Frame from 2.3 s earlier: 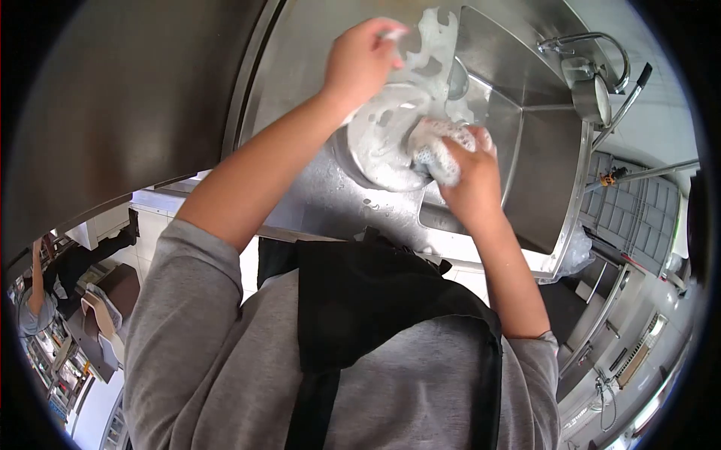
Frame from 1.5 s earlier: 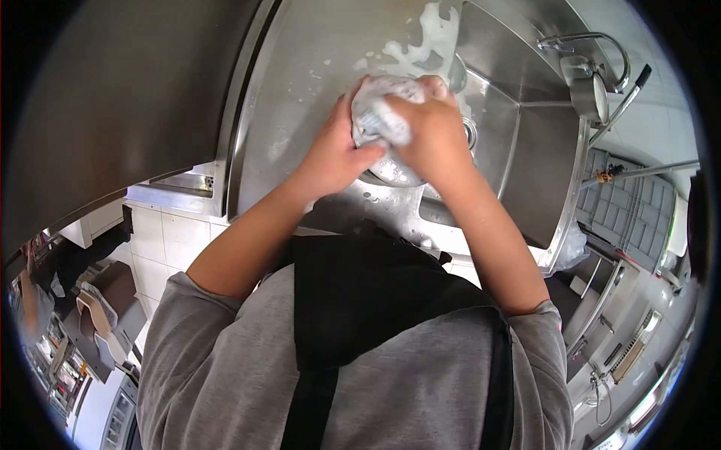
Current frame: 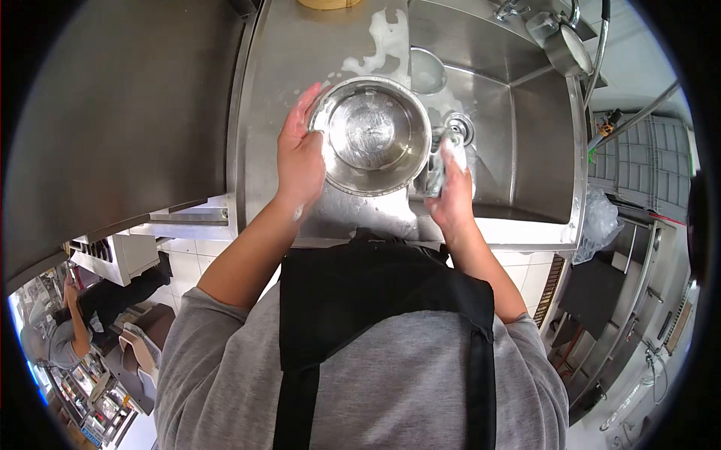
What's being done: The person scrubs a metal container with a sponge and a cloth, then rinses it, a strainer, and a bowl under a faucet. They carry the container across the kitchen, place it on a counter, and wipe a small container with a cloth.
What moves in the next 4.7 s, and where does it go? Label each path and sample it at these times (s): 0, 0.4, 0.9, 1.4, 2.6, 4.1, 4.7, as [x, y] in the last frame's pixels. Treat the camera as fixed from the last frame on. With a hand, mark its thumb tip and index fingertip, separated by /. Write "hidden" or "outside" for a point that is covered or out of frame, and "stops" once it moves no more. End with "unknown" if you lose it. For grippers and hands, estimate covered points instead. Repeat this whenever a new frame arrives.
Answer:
round stainless steel container: [370, 135] [357, 136] [368, 144] [367, 144] [535, 64] [561, 64] [555, 76]
soapy green sponge: [446, 160] [469, 175] [556, 124] [580, 35] hidden hidden hidden
left hand: [324, 136]/[321, 83] [312, 120]/[307, 92] [331, 134]/[327, 113] [341, 163]/[330, 140] [498, 72]/[514, 71] [555, 64]/[550, 38] [546, 35]/[538, 45]
right hand: [444, 145]/[437, 138] [490, 161]/[472, 148] [573, 120]/[560, 109] [578, 29]/[584, 27] [553, 44]/[547, 50] [577, 78]/[567, 71] [578, 87]/[566, 91]

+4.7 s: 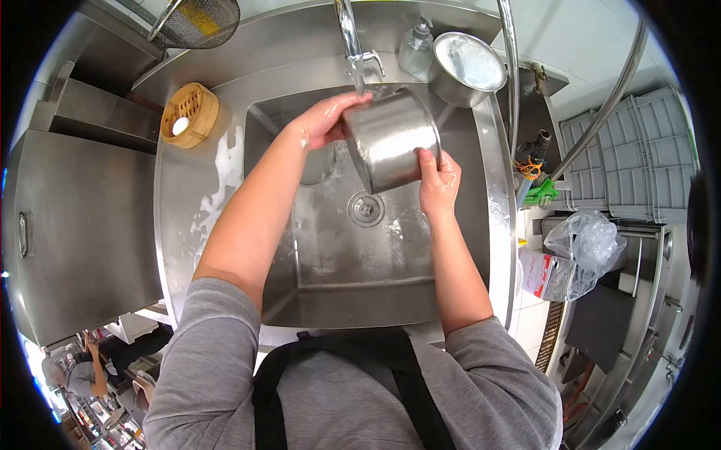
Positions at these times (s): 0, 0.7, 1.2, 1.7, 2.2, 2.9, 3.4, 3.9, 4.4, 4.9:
round stainless steel container: [392, 139] [387, 110] [353, 128] [362, 152] [367, 161] [384, 138] [369, 154] [370, 108] [317, 131] [376, 147]
left hand: [364, 85]/[374, 99] [328, 84]/[351, 90] [320, 122]/[349, 126] [309, 135]/[342, 135] [333, 124]/[349, 130] [359, 118]/[365, 95] [346, 161]/[346, 161] [342, 132]/[325, 90] [318, 165]/[291, 131] [220, 298]/[191, 296]
right hand: [427, 143]/[418, 153] [310, 83]/[301, 91] [349, 115]/[369, 80] [413, 120]/[389, 124] [417, 124]/[409, 109] [407, 153]/[419, 100] [399, 151]/[394, 109] [351, 111]/[354, 105] [340, 112]/[316, 117] [363, 175]/[359, 167]

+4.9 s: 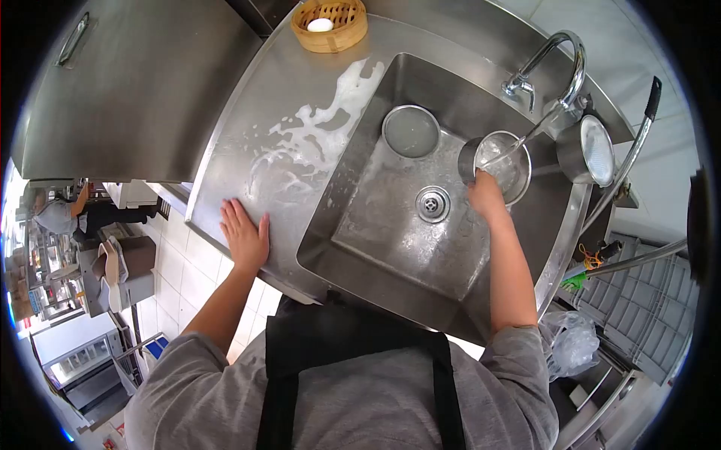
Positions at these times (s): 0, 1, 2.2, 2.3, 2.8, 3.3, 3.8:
round stainless steel container: [497, 166] [491, 209] [509, 175] [510, 169] [509, 154] [518, 158] [538, 142]
left hand: [263, 215]/[232, 198] [269, 259]/[236, 206] [520, 138]/[520, 137] [516, 121]/[510, 127] [497, 101]/[497, 115] [503, 197]/[507, 185] [545, 215]/[545, 197]
right hand: [473, 181]/[471, 172] [470, 220]/[472, 213] [517, 169]/[513, 155] [522, 141]/[522, 139] [545, 132]/[542, 128] [550, 167]/[540, 151] [556, 160]/[570, 129]

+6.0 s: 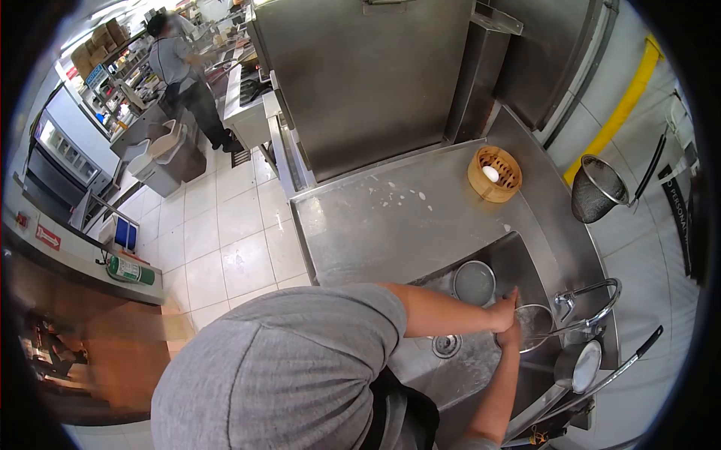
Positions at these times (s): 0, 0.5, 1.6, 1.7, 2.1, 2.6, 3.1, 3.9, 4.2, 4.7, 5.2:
round stainless steel container: [530, 326] [541, 315] [552, 337] [552, 340] [549, 372] [539, 380] [535, 379] [524, 349] [537, 356] [525, 339] [519, 333]
left hand: [508, 313]/[513, 283] [520, 322]/[534, 289] [513, 359]/[542, 355] [513, 361]/[543, 357] [546, 373]/[570, 370] [515, 366]/[532, 382] [527, 370]/[559, 367] [544, 317]/[542, 335] [566, 319]/[553, 338] [555, 334]/[559, 330] [512, 313]/[525, 308]
right hand: [505, 319]/[507, 315] [561, 327]/[554, 305] [569, 356]/[561, 344] [570, 361]/[563, 346] [570, 375]/[563, 363] [563, 387]/[557, 378] [556, 385]/[551, 378] [520, 369]/[533, 357] [513, 380]/[513, 374] [514, 368]/[510, 368] [555, 324]/[551, 318]

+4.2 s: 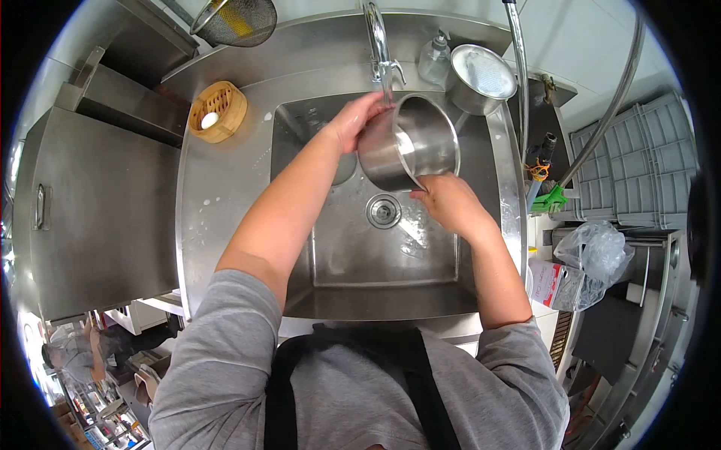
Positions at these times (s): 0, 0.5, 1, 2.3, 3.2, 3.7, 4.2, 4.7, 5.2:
round stainless steel container: [408, 143] [388, 145] [376, 150] [404, 143] [406, 167] [376, 197] [333, 217] [336, 301] [305, 312]
left hand: [381, 86]/[403, 109] [397, 106]/[397, 97] [350, 149]/[356, 129] [365, 153]/[368, 115] [386, 174]/[376, 146] [356, 212]/[344, 185] [307, 246]/[325, 230] [297, 341]/[316, 358] [266, 428]/[255, 415]
right hand: [419, 190]/[413, 184] [417, 173]/[417, 175] [381, 103]/[373, 104] [380, 149]/[383, 139] [390, 70]/[400, 69] [401, 86]/[413, 84] [363, 214]/[357, 207] [337, 267]/[321, 250] [311, 325]/[303, 308]

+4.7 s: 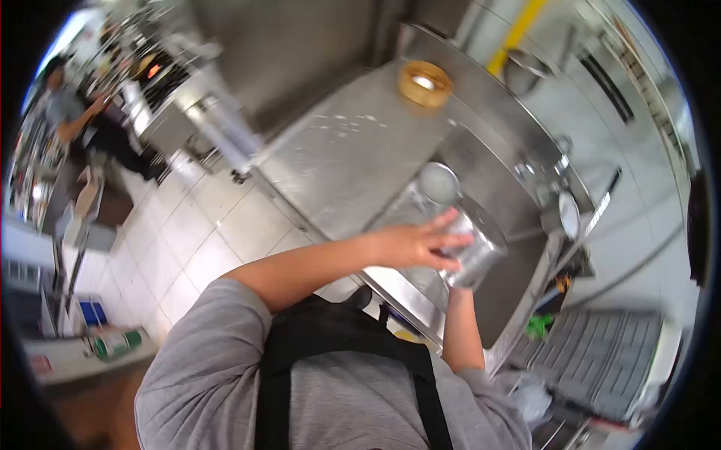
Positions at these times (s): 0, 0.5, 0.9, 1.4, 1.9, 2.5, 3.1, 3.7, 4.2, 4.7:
round stainless steel container: [471, 247] [415, 244] [204, 237] [81, 275] [53, 280] [35, 275] [30, 265] [23, 262] [22, 259] [20, 238]
left hand: [425, 253]/[457, 266] [207, 324]/[212, 301] [114, 305]/[110, 286] [149, 392]/[152, 398] [105, 337]/[107, 339] [37, 287]/[40, 282] [30, 272]/[32, 267] [24, 267]/[25, 262] [22, 265]/[23, 263] [19, 246]/[20, 246]
right hand: [469, 234]/[460, 218] [406, 258]/[405, 243] [205, 235]/[201, 229] [75, 256]/[76, 259] [48, 266]/[48, 268] [31, 264]/[33, 262] [25, 251]/[26, 250] [23, 243]/[23, 244] [26, 232]/[27, 232] [28, 220]/[29, 220]

